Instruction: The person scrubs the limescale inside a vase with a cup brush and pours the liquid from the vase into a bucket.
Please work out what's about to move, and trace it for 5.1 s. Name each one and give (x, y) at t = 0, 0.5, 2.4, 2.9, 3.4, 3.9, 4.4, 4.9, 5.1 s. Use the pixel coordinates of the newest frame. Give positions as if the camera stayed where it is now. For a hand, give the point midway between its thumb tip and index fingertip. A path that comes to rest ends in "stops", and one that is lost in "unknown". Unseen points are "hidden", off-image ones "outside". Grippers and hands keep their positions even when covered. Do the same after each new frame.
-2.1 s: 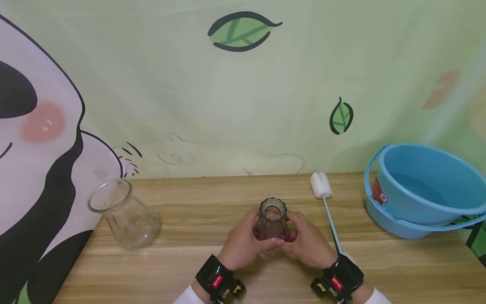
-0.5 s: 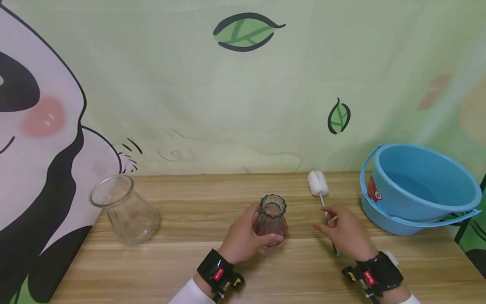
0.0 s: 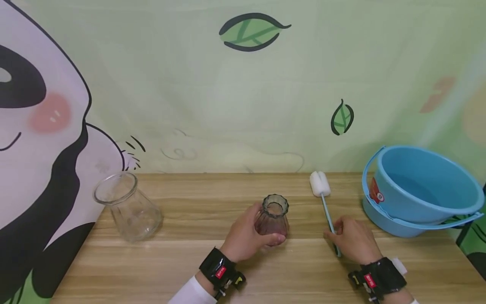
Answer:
blue cup brush with white sponge head: (329, 215) (330, 215) hidden (334, 189) (306, 179) (294, 182) (292, 182) stops

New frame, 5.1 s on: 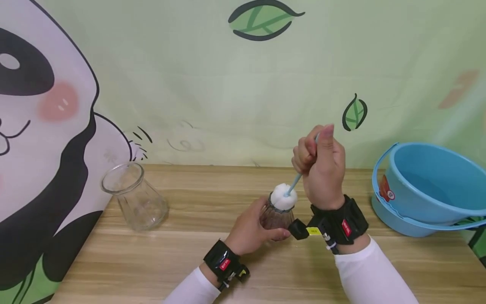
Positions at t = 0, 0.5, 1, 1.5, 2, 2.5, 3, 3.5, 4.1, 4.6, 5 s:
blue cup brush with white sponge head: (298, 179) (295, 181) (292, 184) (290, 188) (290, 189) (290, 188) (286, 194) (283, 200) stops
right hand: (310, 142) (303, 145) (301, 149) (297, 155) stops

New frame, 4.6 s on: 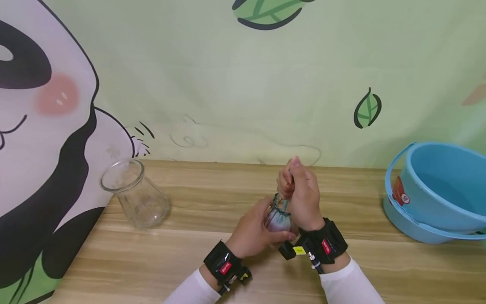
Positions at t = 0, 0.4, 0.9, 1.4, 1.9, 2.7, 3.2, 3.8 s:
blue cup brush with white sponge head: (286, 203) (290, 201) (300, 198) (297, 198) (290, 202) (287, 201) (293, 200) (295, 201)
right hand: (286, 171) (295, 170) (320, 165) (315, 166) (299, 170) (289, 167) (298, 166) (300, 166)

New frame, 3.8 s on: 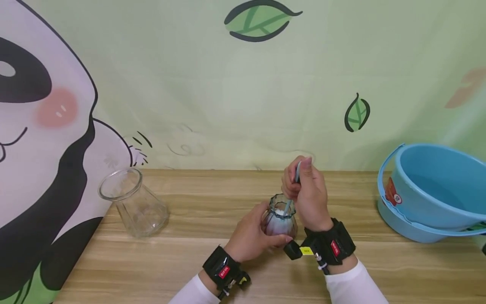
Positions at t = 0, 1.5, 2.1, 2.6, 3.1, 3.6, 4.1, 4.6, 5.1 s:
right hand: (293, 168) (277, 173) (288, 171) (298, 175) (288, 177) (281, 179) (281, 176) (284, 176) (285, 174)

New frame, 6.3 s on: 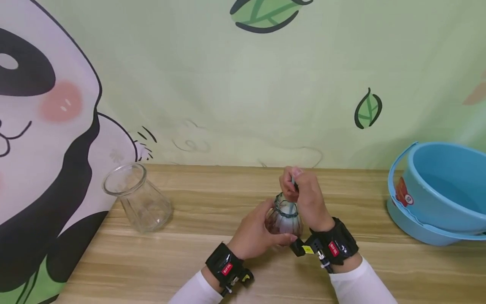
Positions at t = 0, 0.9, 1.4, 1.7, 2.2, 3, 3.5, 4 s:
right hand: (287, 178) (296, 174) (290, 176) (283, 179) (280, 179) (290, 169) (298, 169) (282, 179)

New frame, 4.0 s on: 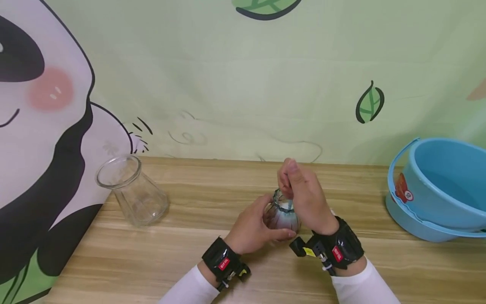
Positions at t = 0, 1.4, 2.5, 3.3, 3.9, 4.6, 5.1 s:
right hand: (282, 174) (288, 169) (289, 167) (293, 165) (294, 166) (287, 167) (289, 166)

